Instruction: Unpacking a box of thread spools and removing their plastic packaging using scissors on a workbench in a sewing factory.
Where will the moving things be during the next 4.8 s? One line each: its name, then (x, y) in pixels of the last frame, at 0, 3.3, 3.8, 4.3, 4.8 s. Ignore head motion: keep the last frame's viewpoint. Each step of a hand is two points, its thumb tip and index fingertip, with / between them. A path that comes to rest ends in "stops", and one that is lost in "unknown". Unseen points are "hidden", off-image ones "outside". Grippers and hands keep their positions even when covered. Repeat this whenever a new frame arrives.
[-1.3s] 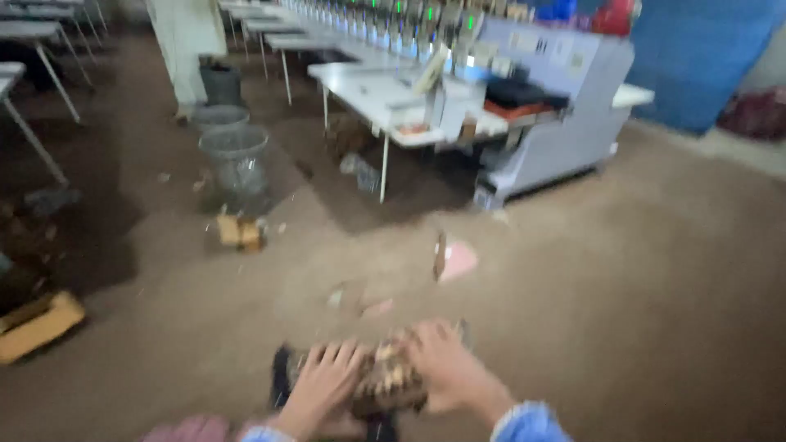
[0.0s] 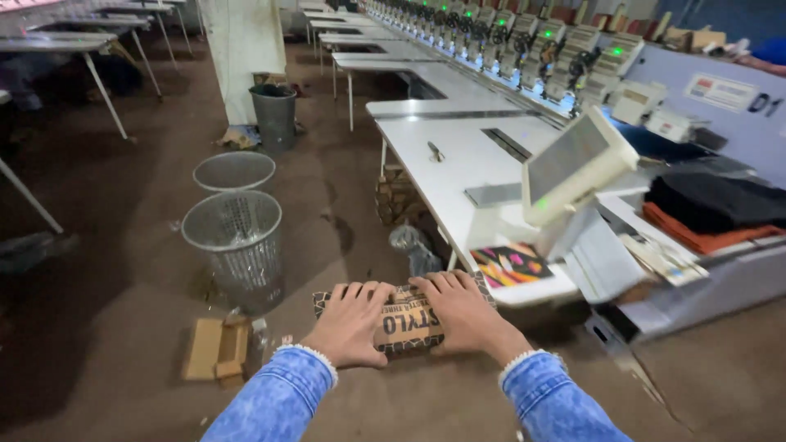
cardboard box of thread spools: (403, 319) (410, 103) (411, 100) stops
dark blue thread spool: hidden (405, 103) (405, 103) (409, 106) (411, 83)
left hand: (383, 364)/(390, 301) (409, 131)/(404, 130) (409, 124)/(407, 126) (411, 138)/(412, 140) (412, 101)/(415, 107)

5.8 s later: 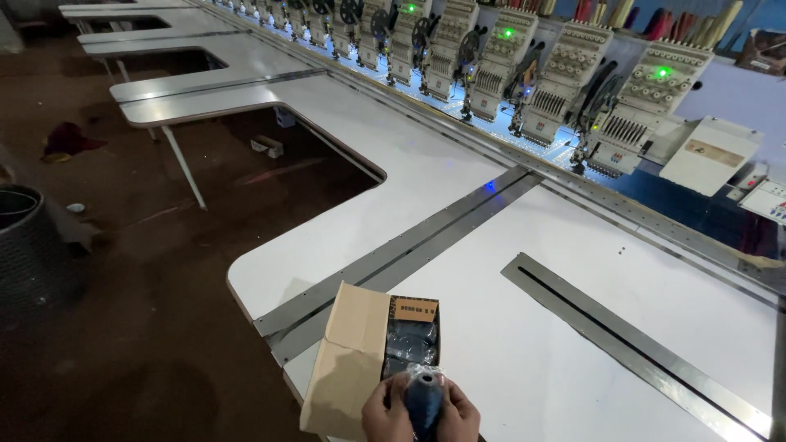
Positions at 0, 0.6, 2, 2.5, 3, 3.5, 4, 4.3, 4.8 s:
dark blue thread spool: (422, 400) (421, 402) (464, 403) (476, 387) stops
dark blue thread spool: hidden hidden (408, 405) (399, 400) (403, 397) (412, 417) (418, 397) (418, 428) (420, 432)
clear plastic wrappers: (422, 374) (405, 372) (361, 416) (368, 418) (380, 436) outside outside outside outside
left hand: (402, 374)/(406, 382) (391, 374)/(402, 390) (367, 403)/(359, 403) (359, 417)/(372, 407) (389, 374)/(405, 379) (413, 388)/(391, 354) (391, 387)/(380, 410) (403, 398)/(406, 403) (407, 398)/(415, 400)
right hand: (440, 376)/(429, 378) (445, 383)/(427, 374) (454, 380)/(453, 358) (413, 391)/(409, 392) (409, 389)/(410, 373) (417, 377)/(400, 380) (433, 384)/(424, 373) (422, 401)/(411, 390) (421, 392)/(407, 395)

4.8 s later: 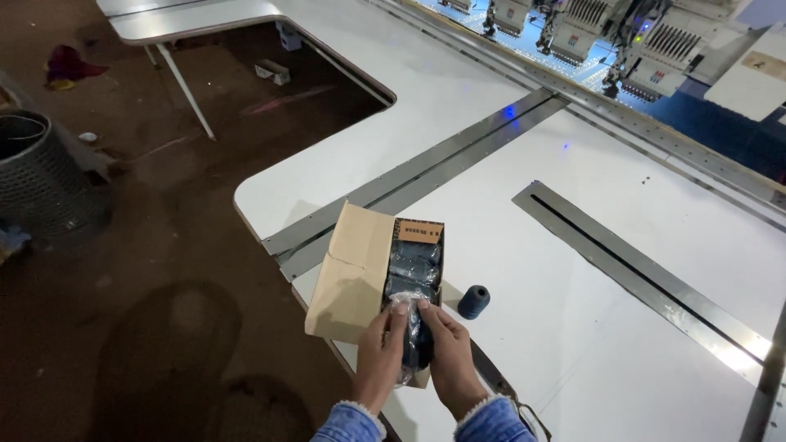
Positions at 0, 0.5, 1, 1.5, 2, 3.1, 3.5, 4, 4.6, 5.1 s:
dark blue thread spool: (415, 334) (417, 338) (407, 318) (428, 320) (525, 287) (505, 294) stops
dark blue thread spool: hidden hidden hidden hidden (410, 294) (406, 294) (406, 293) (400, 308) (409, 294) (403, 315)
clear plastic wrappers: (402, 372) (404, 372) (386, 348) (390, 321) (319, 279) (258, 274) (284, 302) (369, 337) (358, 364) (389, 345)
left hand: (404, 305)/(414, 309) (397, 306)/(405, 314) (388, 304)/(397, 317) (380, 305)/(392, 316) (334, 265)/(305, 266) (262, 275)/(264, 265) (285, 269)/(284, 274) (387, 282)/(389, 264) (388, 309)/(386, 302) (393, 286)/(398, 288)
right hand: (419, 301)/(406, 304) (432, 300)/(422, 312) (408, 316)/(413, 292) (428, 344)/(438, 306) (516, 297)/(531, 269) (404, 315)/(408, 283) (419, 296)/(414, 301) (420, 286)/(419, 292) (444, 276)/(428, 273) (420, 292)/(409, 286)

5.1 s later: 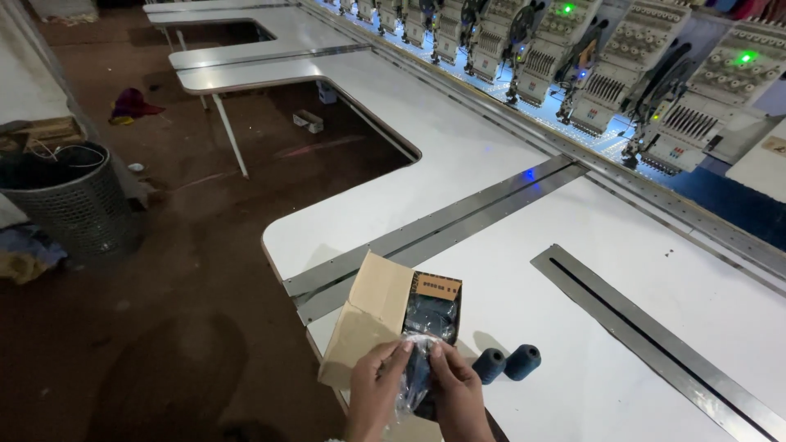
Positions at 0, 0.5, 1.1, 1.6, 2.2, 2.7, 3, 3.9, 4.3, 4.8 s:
dark blue thread spool: (418, 372) (422, 384) (428, 363) (434, 352) (516, 385) (515, 374) (511, 382) stops
dark blue thread spool: hidden hidden hidden hidden (430, 326) (430, 326) (427, 329) (416, 365) (430, 376) (421, 382)
clear plastic wrappers: (400, 403) (408, 415) (398, 400) (394, 366) (375, 383) (372, 385) (367, 397) (386, 405) (402, 417) (410, 409)
left hand: (409, 341)/(413, 343) (400, 348)/(413, 361) (403, 358)/(417, 372) (375, 352)/(382, 373) (380, 370)/(369, 349) (375, 368)/(354, 368) (363, 377)/(361, 361) (403, 343)/(407, 344) (423, 342)/(428, 344) (411, 347)/(415, 367)
right hand: (435, 349)/(423, 342) (441, 349)/(430, 358) (455, 354)/(433, 331) (445, 360)/(461, 337) (507, 393)/(522, 373) (506, 363)/(514, 345) (437, 343)/(436, 331) (432, 365)/(427, 359) (447, 344)/(435, 336) (438, 349)/(430, 354)

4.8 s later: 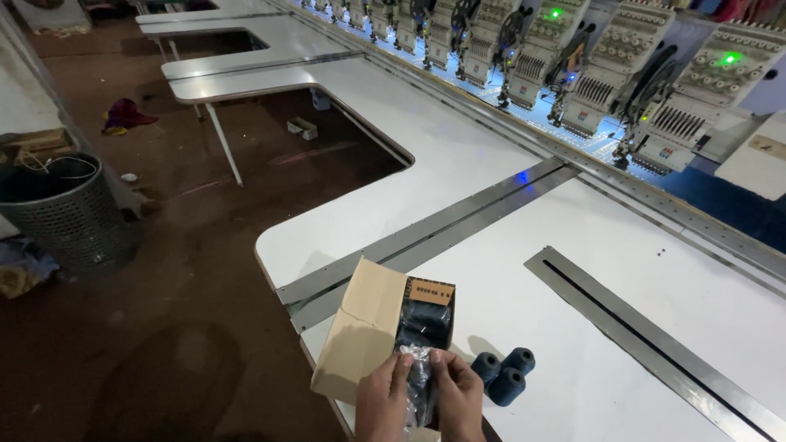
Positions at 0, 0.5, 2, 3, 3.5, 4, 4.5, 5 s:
dark blue thread spool: (419, 387) (420, 392) (544, 412) (538, 404) stops
clear plastic wrappers: (409, 415) (405, 419) (387, 382) (386, 429) (398, 435) (390, 427) (392, 428) hidden
left hand: (408, 352)/(413, 372) (401, 350)/(409, 370) (389, 353)/(379, 378) (392, 398)/(396, 402) outside/(412, 425) (391, 427)/(390, 418) (391, 434)/(394, 422) (366, 423)/(365, 412)
right hand: (435, 354)/(428, 358) (435, 346)/(428, 358) (534, 419)/(554, 395) (446, 321)/(442, 304) (434, 295)/(437, 266) (423, 289)/(428, 260) (434, 266)/(437, 252) (461, 288)/(459, 287)

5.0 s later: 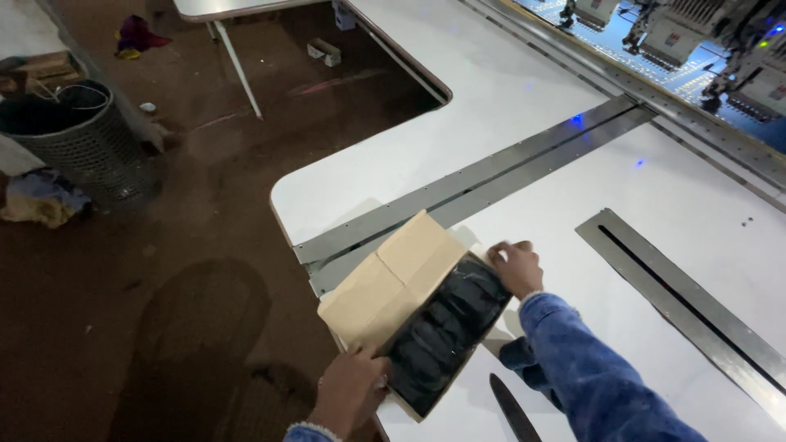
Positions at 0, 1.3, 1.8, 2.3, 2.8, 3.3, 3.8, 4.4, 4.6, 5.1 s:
dark blue thread spool: (447, 324) (439, 323) (458, 364) (461, 384) (470, 398) (459, 383) (476, 403) (560, 417) (552, 411) hidden
clear plastic wrappers: hidden (385, 383) (424, 400) (442, 418) (440, 417) (432, 407) (435, 412) (451, 413) (456, 417) (412, 397)
left hand: (383, 392)/(382, 381) (422, 320)/(409, 297) (445, 335)/(434, 321) (449, 341)/(457, 342) (444, 345)/(458, 357) (440, 353)/(450, 356) (457, 374)/(454, 367) (451, 387)/(452, 381) (457, 375)/(457, 382) (421, 324)/(412, 318)
right hand: (494, 253)/(491, 251) (460, 310)/(459, 313) (472, 342)/(449, 329) (477, 347)/(458, 364) (485, 347)/(488, 373) (452, 375)/(465, 355) (466, 415)/(466, 383) (554, 411)/(572, 400) (545, 413)/(561, 396) (526, 357)/(528, 349)

